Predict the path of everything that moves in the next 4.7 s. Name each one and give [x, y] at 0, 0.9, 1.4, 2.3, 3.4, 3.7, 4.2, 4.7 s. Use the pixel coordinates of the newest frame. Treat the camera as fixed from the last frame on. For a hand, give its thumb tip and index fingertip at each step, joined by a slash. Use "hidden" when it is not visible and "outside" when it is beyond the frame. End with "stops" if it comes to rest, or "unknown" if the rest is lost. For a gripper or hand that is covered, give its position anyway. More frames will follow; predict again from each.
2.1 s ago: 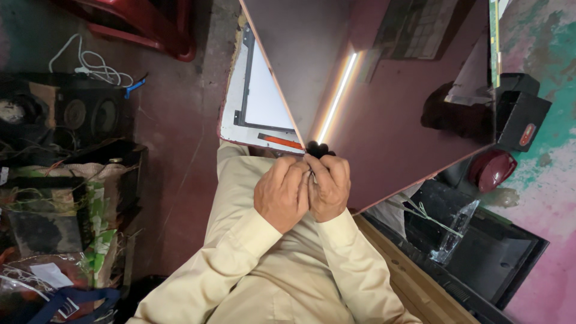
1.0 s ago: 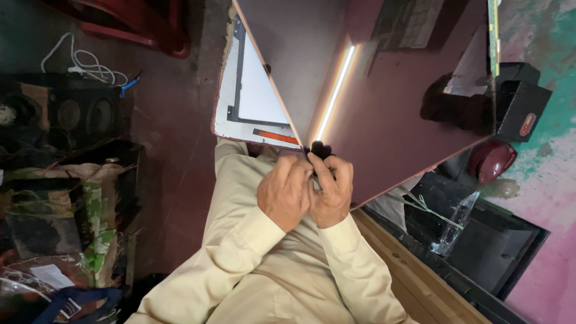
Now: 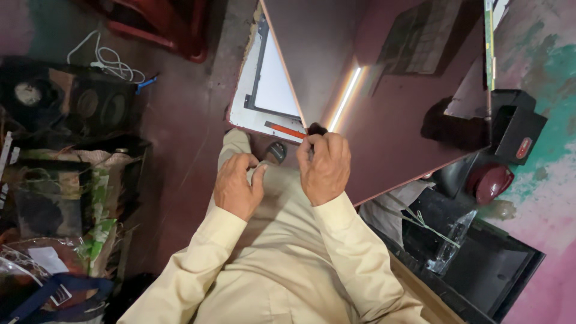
small strip of clear tape: [262, 163] [309, 149] [311, 137] [306, 137] [297, 138] stops
left hand: [265, 167]/[255, 164] [296, 155]/[303, 148] [306, 132]/[319, 134] [300, 132]/[314, 135] [286, 132]/[299, 133] [285, 130]/[297, 132] [286, 129]/[298, 131] [293, 129]/[305, 129]
right hand: [304, 143]/[309, 139] [314, 153]/[322, 144] [311, 146]/[315, 141] [307, 146]/[312, 136] [306, 146]/[311, 142] [304, 148]/[310, 142] [304, 149]/[309, 145] [304, 150]/[310, 147]

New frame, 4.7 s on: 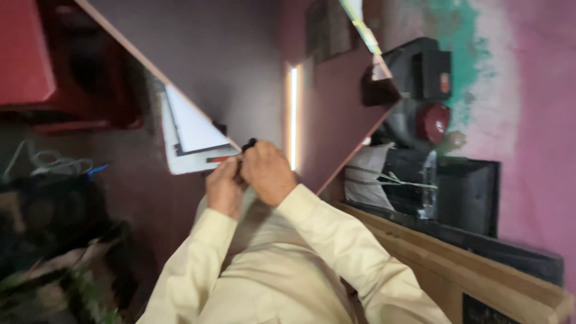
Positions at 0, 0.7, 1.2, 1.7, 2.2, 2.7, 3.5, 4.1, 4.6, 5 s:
small strip of clear tape: [239, 157] [252, 163] [255, 167] [255, 172] [256, 175] [263, 181] [260, 183] [266, 187] [267, 188] [270, 191]
left hand: [231, 155]/[243, 150] [246, 170]/[248, 158] [251, 163]/[249, 159] [250, 172]/[247, 171] [248, 183]/[249, 166] [262, 182]/[257, 172] [255, 185]/[254, 181] [267, 190]/[260, 174] [266, 191]/[262, 184] [267, 197]/[263, 188]
right hand: [249, 168]/[254, 164] [255, 167]/[261, 161] [257, 169]/[261, 160] [255, 177]/[252, 160] [261, 180]/[262, 173] [266, 185]/[266, 178] [263, 185]/[260, 172] [269, 191]/[269, 184] [271, 190]/[264, 172] [273, 193]/[267, 179]

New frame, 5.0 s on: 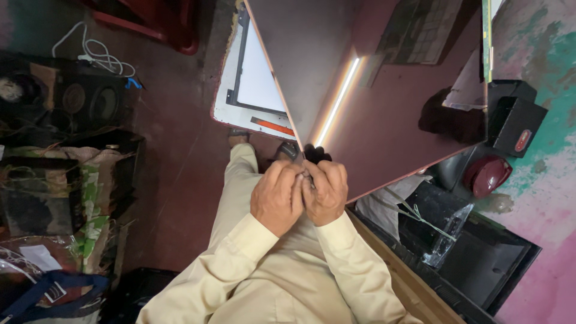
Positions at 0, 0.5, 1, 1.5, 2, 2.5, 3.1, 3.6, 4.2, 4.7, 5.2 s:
small strip of clear tape: [304, 175] [305, 175] [307, 176] [304, 179] [308, 183] [307, 178] [306, 178] [307, 178] [307, 182] [311, 186] [311, 185]
left hand: [300, 179]/[300, 169] [303, 177]/[305, 158] [304, 179]/[303, 171] [291, 183]/[295, 162] [304, 183]/[306, 163] [305, 183]/[305, 174] [301, 185]/[305, 165] [304, 182]/[304, 170] [298, 196]/[304, 178] [305, 190]/[309, 173] [306, 196]/[309, 182]
right hand: [306, 177]/[307, 161] [308, 183]/[310, 175] [309, 182]/[311, 160] [306, 182]/[311, 171] [308, 192]/[313, 182] [311, 184]/[311, 163] [310, 184]/[312, 178] [318, 187]/[323, 169] [310, 185]/[313, 174] [311, 194]/[314, 186] [313, 190]/[312, 171]

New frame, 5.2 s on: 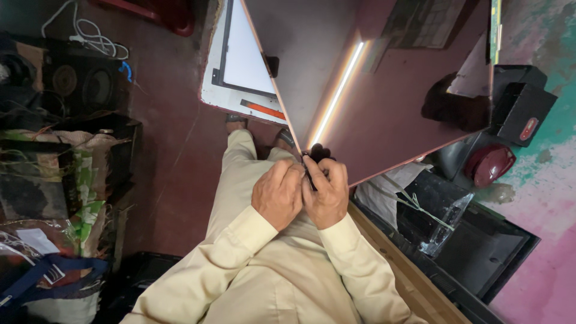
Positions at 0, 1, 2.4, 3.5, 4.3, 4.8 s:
small strip of clear tape: [304, 172] [303, 173] [284, 186] hidden [300, 154] [304, 157]
left hand: [300, 183]/[302, 168] [299, 178]/[299, 169] [273, 173]/[272, 171] [263, 162]/[257, 159] [295, 143]/[308, 144] [299, 150]/[308, 144]
right hand: [307, 176]/[306, 157] [313, 176]/[316, 158] [296, 200]/[301, 203] [307, 175]/[315, 167] [301, 159]/[310, 158] [306, 163]/[314, 161]

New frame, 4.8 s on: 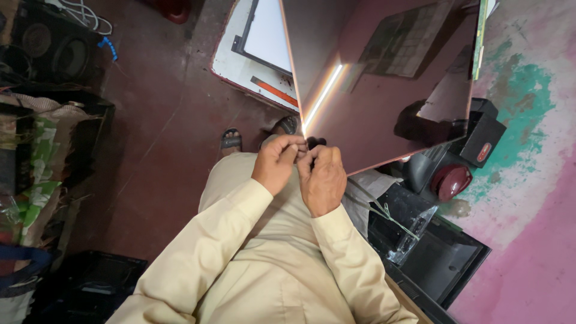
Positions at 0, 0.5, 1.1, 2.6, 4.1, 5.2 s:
small strip of clear tape: [303, 149] [307, 155] [300, 149] [305, 162] [304, 175] [304, 157]
left hand: [299, 141]/[308, 137] [302, 160]/[308, 150] [291, 146]/[297, 142] [302, 162]/[299, 161] [302, 174]/[302, 170] [301, 166]/[306, 154]
right hand: [305, 155]/[313, 153] [307, 159]/[316, 158] [304, 152]/[309, 147] [305, 168]/[312, 152] [303, 177]/[308, 162] [304, 214]/[310, 222]

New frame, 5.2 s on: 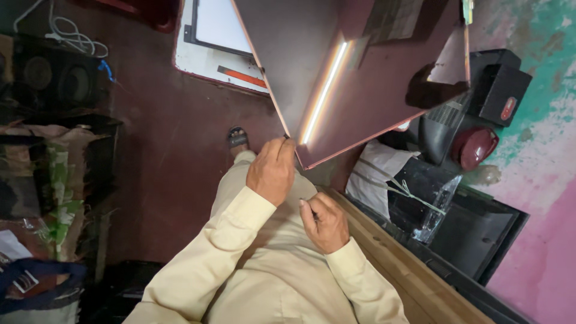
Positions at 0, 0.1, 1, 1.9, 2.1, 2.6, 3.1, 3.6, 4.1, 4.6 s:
small strip of clear tape: [292, 144] [292, 143] [291, 150] [291, 188] [278, 173] [288, 142] [292, 138] [295, 148] [298, 153] [278, 165]
left hand: [290, 154]/[293, 140] [291, 156]/[291, 140] [285, 142]/[289, 138] [285, 186]/[286, 181] [265, 171]/[265, 177] [278, 144]/[283, 138] [284, 129]/[301, 128] [286, 150]/[291, 136] [291, 149]/[290, 140] [275, 141]/[278, 134]
right hand: [303, 202]/[309, 209] [304, 203]/[310, 209] [308, 193]/[310, 191] [292, 190]/[288, 187] [296, 181]/[298, 177] [294, 145]/[300, 142] [295, 146]/[302, 143] [300, 153]/[307, 150] [308, 158]/[312, 156] [280, 182]/[286, 177]

